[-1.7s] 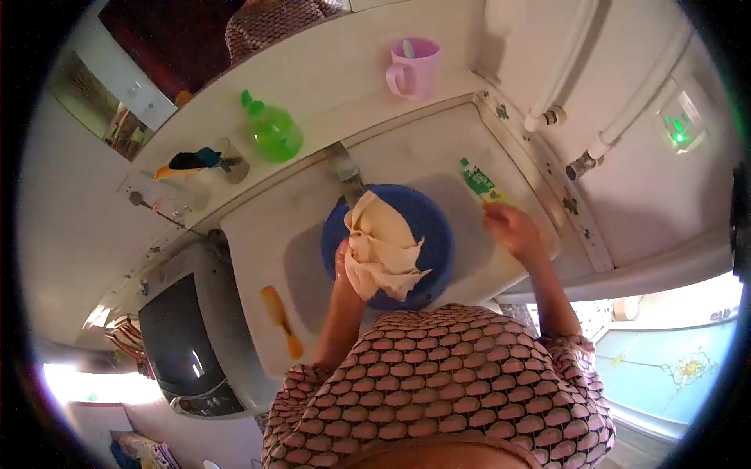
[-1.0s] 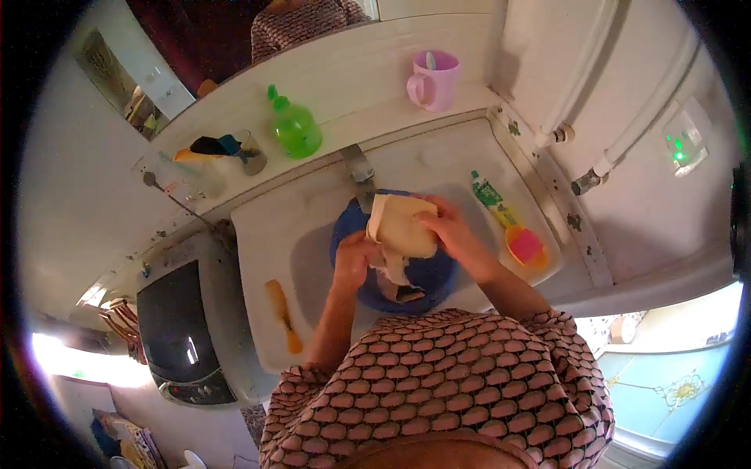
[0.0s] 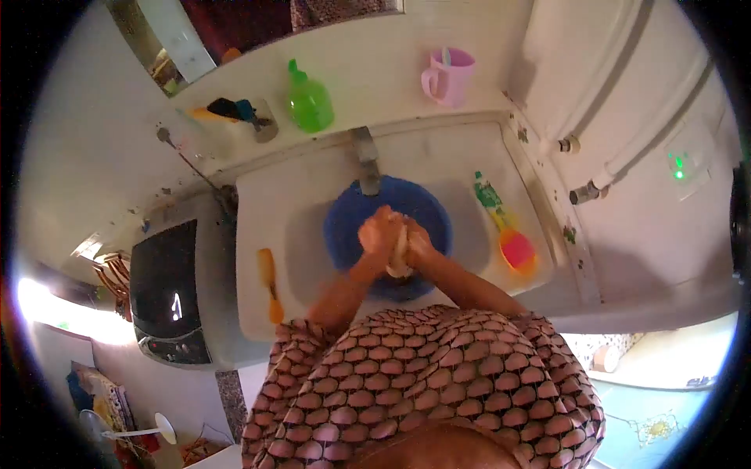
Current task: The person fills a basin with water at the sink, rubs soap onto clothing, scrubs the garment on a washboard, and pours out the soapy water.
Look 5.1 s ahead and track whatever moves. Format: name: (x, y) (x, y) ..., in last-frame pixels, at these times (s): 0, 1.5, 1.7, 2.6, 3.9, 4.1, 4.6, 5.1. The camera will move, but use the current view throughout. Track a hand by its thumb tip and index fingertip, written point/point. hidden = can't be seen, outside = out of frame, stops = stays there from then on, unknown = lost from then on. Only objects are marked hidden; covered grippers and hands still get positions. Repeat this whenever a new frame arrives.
beige garment: (399, 251) (396, 245) (405, 233) (385, 228) (395, 240) (386, 239) (393, 234) (404, 255)
left hand: (397, 216)/(393, 219) (386, 210)/(384, 219) (370, 225)/(366, 218) (356, 213)/(353, 208) (403, 225)/(385, 193) (379, 214)/(371, 210) (398, 235)/(392, 225) (409, 244)/(403, 237)
right hand: (411, 211)/(402, 220) (403, 210)/(391, 211) (411, 198)/(402, 201) (409, 220)/(401, 215) (388, 189)/(388, 178) (377, 226)/(377, 193) (389, 244)/(382, 227) (397, 232)/(388, 235)

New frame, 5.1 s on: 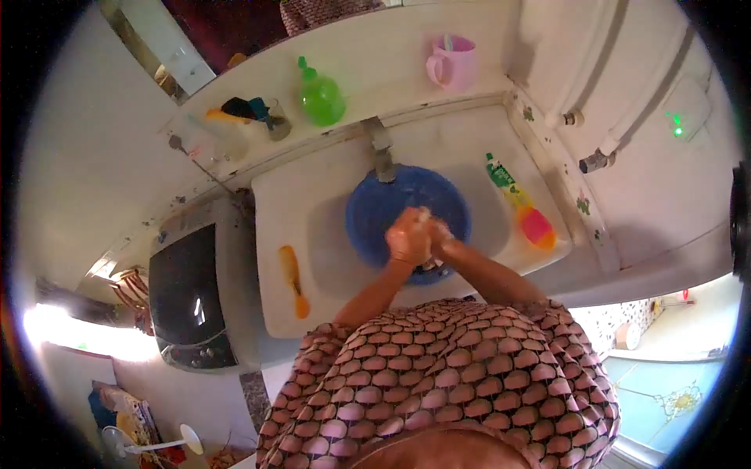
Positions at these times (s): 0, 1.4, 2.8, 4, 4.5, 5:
beige garment: (426, 238) (407, 223) (424, 228) (416, 219) (413, 242) (430, 218)
left hand: (431, 227)/(423, 221) (432, 211)/(428, 204) (421, 216)/(413, 207) (397, 231)/(398, 220) (409, 222)/(399, 211) (439, 216)/(435, 205)
right hand: (417, 217)/(408, 221) (420, 190)/(410, 196) (436, 194)/(419, 196) (427, 200)/(432, 208) (414, 237)/(420, 231) (415, 226)/(412, 215)

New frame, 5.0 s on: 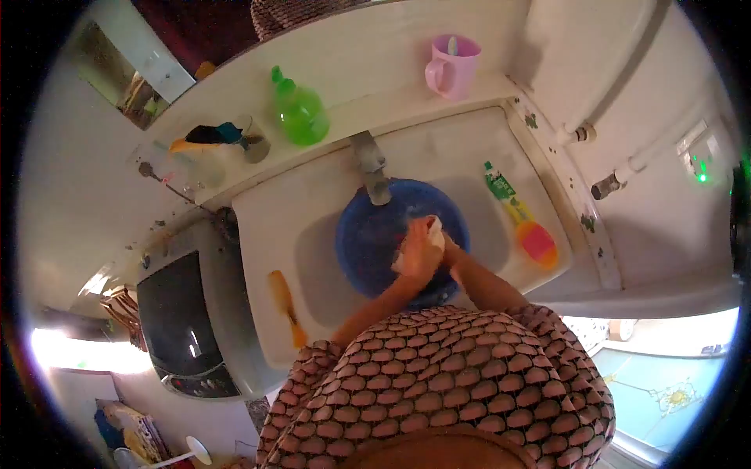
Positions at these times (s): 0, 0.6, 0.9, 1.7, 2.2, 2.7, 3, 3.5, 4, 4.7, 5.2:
beige garment: (427, 238) (418, 265) (424, 268) (406, 256) (411, 237) (410, 251) (412, 262) (424, 252) (415, 250) (406, 250) (421, 236)
left hand: (437, 239)/(433, 226) (415, 239)/(414, 240) (442, 243)/(434, 238) (401, 251)/(403, 238) (445, 244)/(439, 237) (394, 232)/(388, 221) (414, 243)/(410, 236) (431, 238)/(436, 237) (414, 224)/(407, 225) (393, 234)/(376, 217) (448, 254)/(442, 240)
right hand: (410, 244)/(407, 232) (406, 251)/(402, 239) (412, 237)/(405, 236) (416, 245)/(417, 236) (424, 223)/(409, 225) (418, 221)/(418, 214) (414, 250)/(421, 229) (428, 218)/(414, 231) (414, 223)/(401, 226) (419, 249)/(429, 234) (414, 239)/(410, 227)

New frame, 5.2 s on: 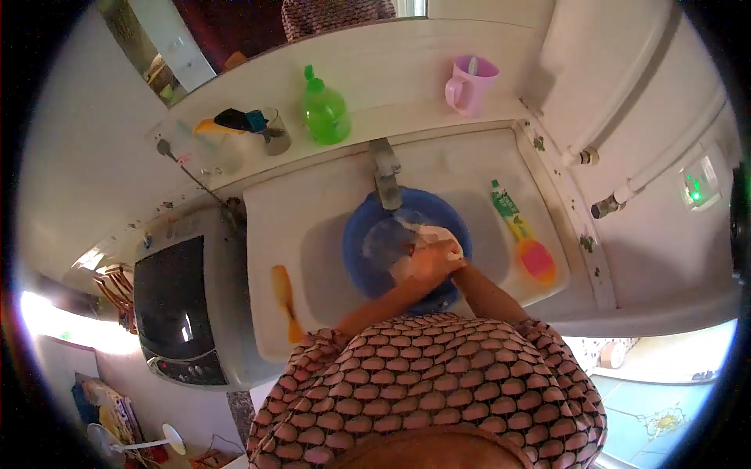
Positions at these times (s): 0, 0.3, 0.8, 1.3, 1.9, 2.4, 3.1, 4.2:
beige garment: (427, 244) (420, 257) (419, 267) (410, 266) (430, 236) (406, 255) (424, 244) (413, 261)
left hand: (452, 262)/(447, 248) (416, 233)/(407, 231) (390, 271)/(394, 266) (401, 244)/(400, 247) (443, 261)/(436, 233) (395, 242)/(386, 228) (424, 255)/(424, 243) (410, 252)/(403, 228)
right hand: (419, 246)/(416, 235) (410, 251)/(406, 240) (428, 261)/(421, 246) (428, 246)/(432, 246) (417, 249)/(414, 237) (420, 234)/(426, 225) (426, 229)/(408, 233) (422, 262)/(418, 251)

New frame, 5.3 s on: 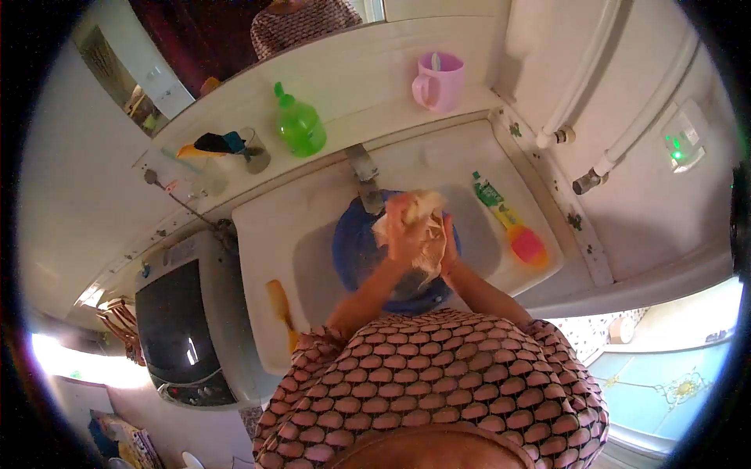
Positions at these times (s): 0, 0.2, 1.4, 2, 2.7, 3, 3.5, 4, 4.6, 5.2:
beige garment: (417, 231) (423, 225) (402, 252) (406, 249) (418, 253) (417, 260) (376, 216) (425, 245) (418, 239) (390, 230)
left hand: (420, 215)/(408, 211) (434, 258)/(429, 253) (402, 239)/(414, 239) (407, 240)/(412, 234) (424, 239)/(419, 232) (415, 232)/(410, 222) (379, 208)/(384, 198) (424, 242)/(420, 227) (408, 264)/(404, 229) (379, 226)/(381, 216)
right hand: (450, 213)/(414, 211) (441, 207)/(415, 209) (391, 223)/(392, 213) (406, 211)/(389, 207) (388, 218)/(395, 203) (395, 215)/(400, 200) (398, 198)/(385, 201) (422, 203)/(398, 213) (419, 217)/(414, 207) (397, 223)/(405, 201)

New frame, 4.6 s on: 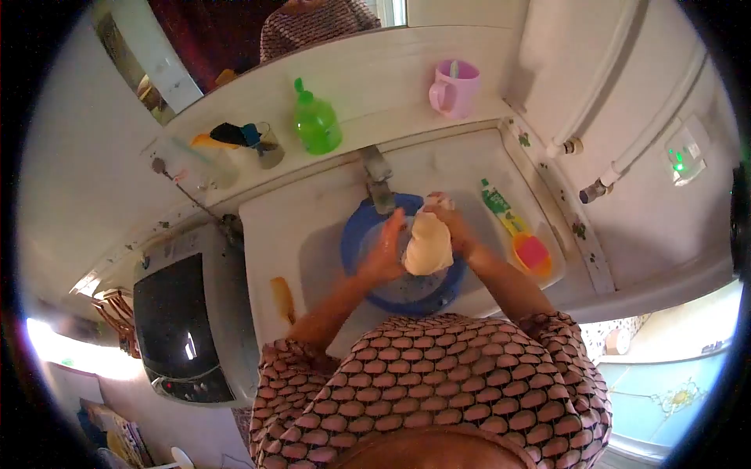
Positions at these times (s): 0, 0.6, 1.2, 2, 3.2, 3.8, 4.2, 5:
beige garment: (428, 242) (402, 231) (418, 248) (412, 256) (342, 286) (341, 304) (369, 306) (468, 353)
blue plastic basin: (404, 254) (404, 254) (404, 254) (404, 254) (404, 254) (400, 255) (424, 256) (559, 334)
left hand: (418, 266)/(416, 231) (390, 227)/(392, 217) (436, 255)/(439, 249) (448, 290)/(452, 285) (329, 277)/(340, 267) (328, 294)/(343, 288) (361, 297)/(372, 288) (470, 345)/(479, 334)
right hand: (429, 220)/(425, 210) (411, 225)/(419, 203) (405, 251)/(403, 250) (385, 254)/(403, 255) (458, 239)/(460, 234) (450, 257)/(452, 259) (492, 262)/(485, 257) (587, 373)/(587, 363)

